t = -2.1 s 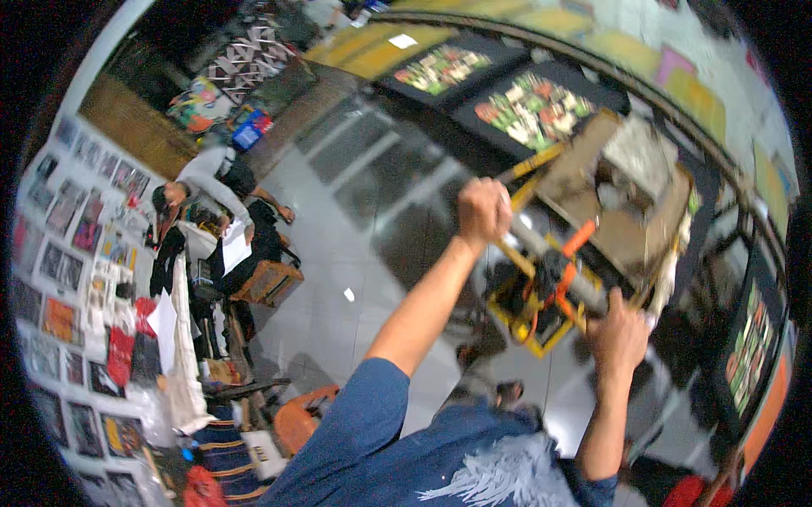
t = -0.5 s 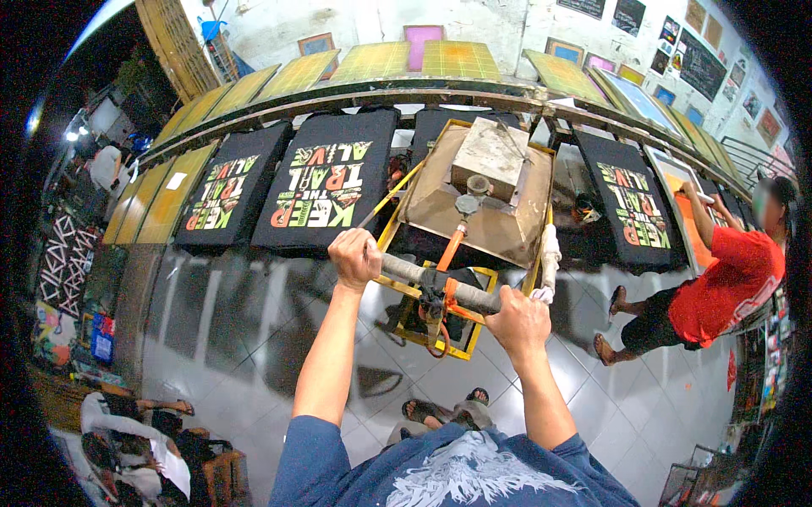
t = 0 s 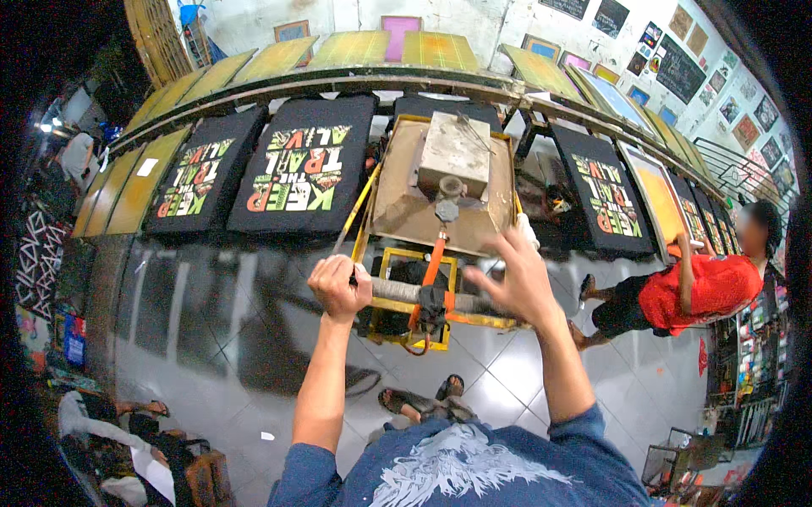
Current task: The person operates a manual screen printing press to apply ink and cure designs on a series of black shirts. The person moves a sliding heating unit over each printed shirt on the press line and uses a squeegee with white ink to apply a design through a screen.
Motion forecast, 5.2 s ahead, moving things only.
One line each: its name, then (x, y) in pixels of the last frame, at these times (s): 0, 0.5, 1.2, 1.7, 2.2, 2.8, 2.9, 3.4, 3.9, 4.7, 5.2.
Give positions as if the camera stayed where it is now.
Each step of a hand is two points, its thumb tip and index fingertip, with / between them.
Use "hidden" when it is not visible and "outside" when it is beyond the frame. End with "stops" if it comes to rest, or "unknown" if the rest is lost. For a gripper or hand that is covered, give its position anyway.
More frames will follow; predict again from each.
yellow-framed heating unit with metal hood: (444, 215) (434, 227) (421, 223) (438, 227) (440, 222) (440, 217) (443, 216) (438, 201) (443, 174) (455, 156) (453, 156)
left hand: (357, 263)/(350, 274) (372, 252)/(368, 261) (373, 252)/(368, 260) (358, 253)/(353, 260) (355, 255)/(348, 263) (354, 256)/(347, 265) (354, 257)/(348, 267) (344, 228)/(337, 235) (360, 195)/(354, 203) (392, 181)/(387, 190) (403, 172)/(390, 181)
right hand: (469, 277)/(479, 241) (457, 208)/(453, 198) (445, 194)/(463, 181) (420, 196)/(445, 183) (427, 207)/(442, 191) (438, 223)/(468, 210) (467, 268)/(495, 256) (464, 272)/(492, 286) (479, 227)/(501, 243) (507, 196)/(524, 208) (508, 187)/(524, 198)

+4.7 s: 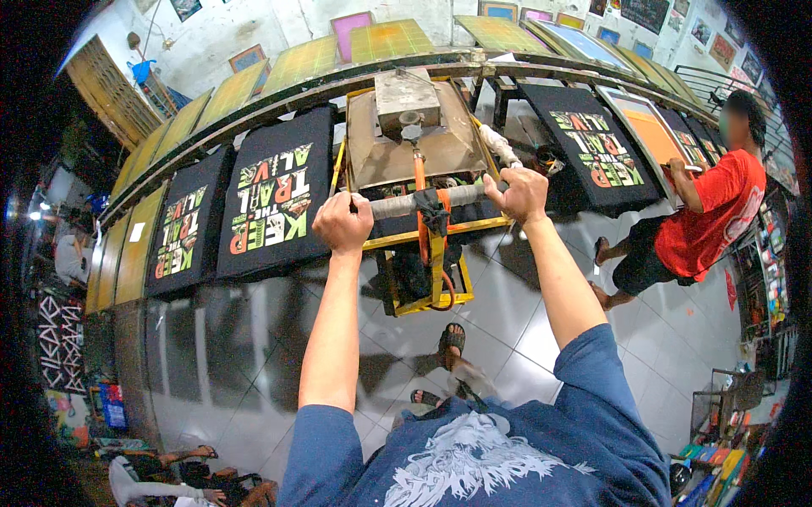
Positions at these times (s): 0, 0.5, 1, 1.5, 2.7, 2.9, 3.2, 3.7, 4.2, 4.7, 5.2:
yellow-framed heating unit with metal hood: (414, 150) (413, 150) (414, 145) (415, 146) (412, 168) (411, 185) (421, 185) (417, 177) (374, 199) (290, 227) (264, 199)
left hand: (354, 194)/(352, 205) (363, 181)/(355, 193) (356, 181)/(348, 193) (361, 180)/(351, 195) (353, 206)/(348, 217) (346, 221)/(343, 227) (350, 218)/(348, 222) (365, 232)/(340, 235) (359, 301)/(327, 309) (328, 346)/(307, 359) (251, 303)/(252, 320)
right hand: (482, 178)/(505, 186) (482, 167)/(503, 174) (470, 168)/(491, 175) (474, 168)/(494, 176) (487, 207)/(506, 221) (486, 235)/(506, 251) (488, 253)/(506, 266) (481, 252)/(491, 259) (488, 255)/(495, 261) (409, 228)/(421, 224) (361, 206)/(373, 207)

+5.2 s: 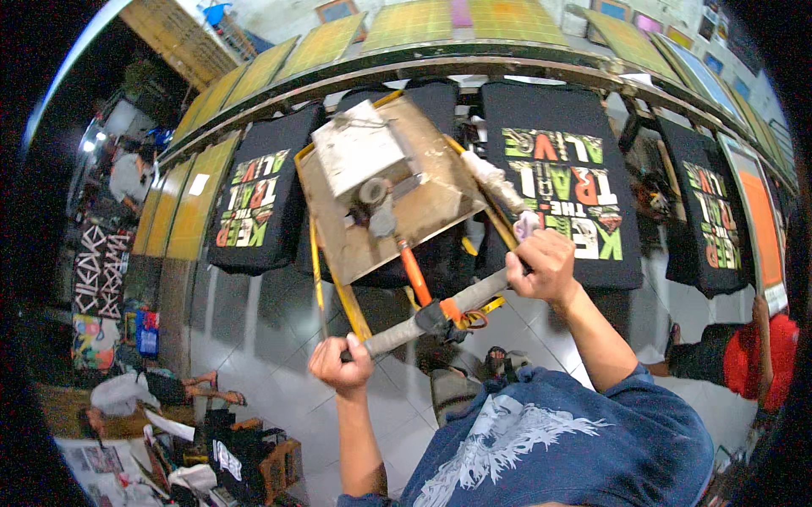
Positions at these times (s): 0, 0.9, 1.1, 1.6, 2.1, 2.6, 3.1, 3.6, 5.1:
yellow-framed heating unit with metal hood: (384, 213) (351, 197) (347, 199) (336, 211) (330, 204) (354, 180) (368, 187) (383, 186) (384, 195)
left hand: (350, 335)/(347, 353) (335, 278)/(333, 297) (341, 273)/(338, 290) (351, 268)/(350, 280) (357, 261)/(354, 271) (355, 265)/(351, 276) (328, 281)/(329, 290) (315, 272)/(317, 287) (317, 268)/(320, 285)
right hand: (511, 255)/(525, 261) (451, 212)/(463, 191) (381, 203)/(381, 168) (391, 181)/(394, 160) (391, 147)/(389, 125) (484, 158)/(502, 157) (468, 168)/(477, 168) (468, 170)/(477, 183) (461, 193)/(481, 203)

